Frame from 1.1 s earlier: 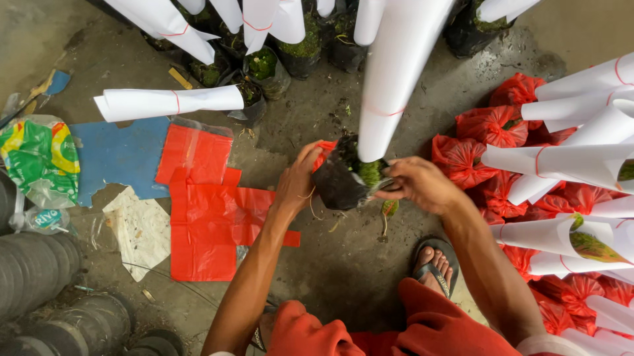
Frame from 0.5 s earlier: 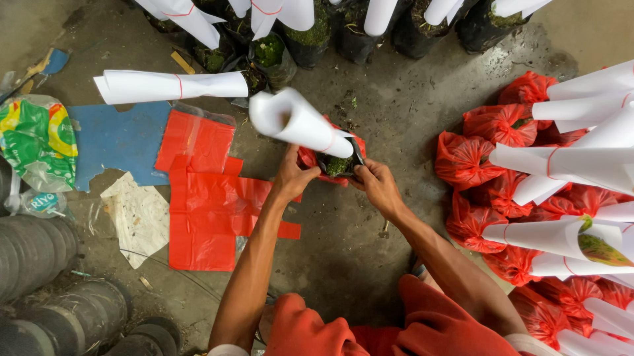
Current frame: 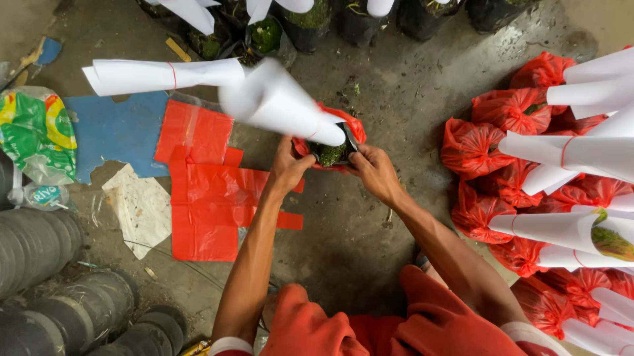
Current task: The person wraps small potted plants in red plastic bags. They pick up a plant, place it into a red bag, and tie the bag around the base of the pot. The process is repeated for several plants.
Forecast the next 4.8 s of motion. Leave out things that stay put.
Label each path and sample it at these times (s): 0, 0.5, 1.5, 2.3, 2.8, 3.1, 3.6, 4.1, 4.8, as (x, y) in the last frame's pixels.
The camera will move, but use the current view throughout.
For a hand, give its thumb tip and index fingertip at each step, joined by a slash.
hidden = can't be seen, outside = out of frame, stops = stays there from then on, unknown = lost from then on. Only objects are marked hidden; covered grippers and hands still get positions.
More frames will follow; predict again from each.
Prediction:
potted plant wrapped in white paper: (302, 121) (321, 124) (327, 114) (329, 101) (330, 114) (329, 113) (337, 109) (332, 111) (326, 115)
red plastic bag: (332, 143) (330, 153) (341, 154) (335, 144) (330, 147) (330, 146) (331, 143) (333, 146) (336, 148)
left hand: (313, 159)/(301, 118) (307, 148)/(301, 145) (347, 183)/(337, 178) (342, 160)/(342, 134) (337, 165)/(324, 151) (334, 166)/(327, 152) (340, 174)/(334, 163) (327, 164)/(319, 167) (341, 159)/(332, 159)
right hand: (351, 155)/(342, 161) (361, 139)/(362, 135) (373, 163)/(378, 160) (354, 168)/(351, 162) (338, 171)/(338, 160) (343, 166)/(342, 162) (347, 166)/(346, 168) (359, 150)/(362, 150) (360, 163)/(362, 156)

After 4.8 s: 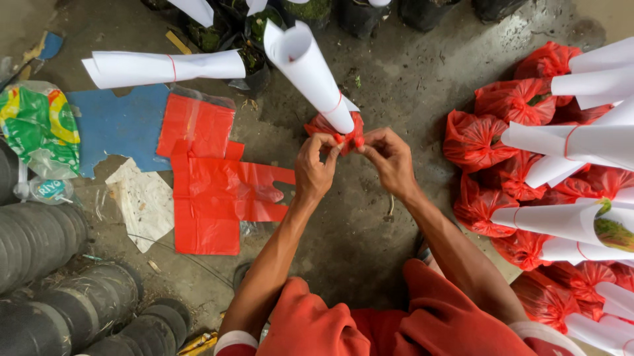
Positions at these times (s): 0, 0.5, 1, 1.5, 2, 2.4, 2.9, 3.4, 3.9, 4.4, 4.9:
potted plant wrapped in white paper: (325, 97) (339, 100) (335, 99) (332, 90) (331, 90) (349, 102) (510, 175) (495, 162) stops
red plastic bag: (337, 133) (333, 127) (334, 126) (338, 127) (342, 132) (346, 137) (449, 178) (428, 170) stops
red plastic bag: (221, 202) (221, 202) (221, 202) (221, 202) (221, 202) (221, 202) (221, 202) (230, 184) (254, 177) (240, 171) (211, 164)
left hand: (342, 143)/(332, 143) (345, 146)/(335, 140) (340, 143)/(330, 146) (350, 147)/(344, 143) (349, 148)/(337, 150) (335, 146)/(323, 129) (296, 192)/(285, 176) (236, 191)/(236, 188) (243, 186)/(246, 181) (229, 171)/(243, 172) (196, 168)/(203, 168)
right hand: (361, 147)/(362, 139) (352, 146)/(349, 139) (354, 140)/(350, 137) (354, 135)/(350, 142) (366, 127)/(368, 126) (352, 161)/(370, 110) (442, 193)/(481, 185) (396, 206)/(400, 199) (261, 186)/(259, 186) (238, 184)/(238, 182) (244, 157)/(242, 158)

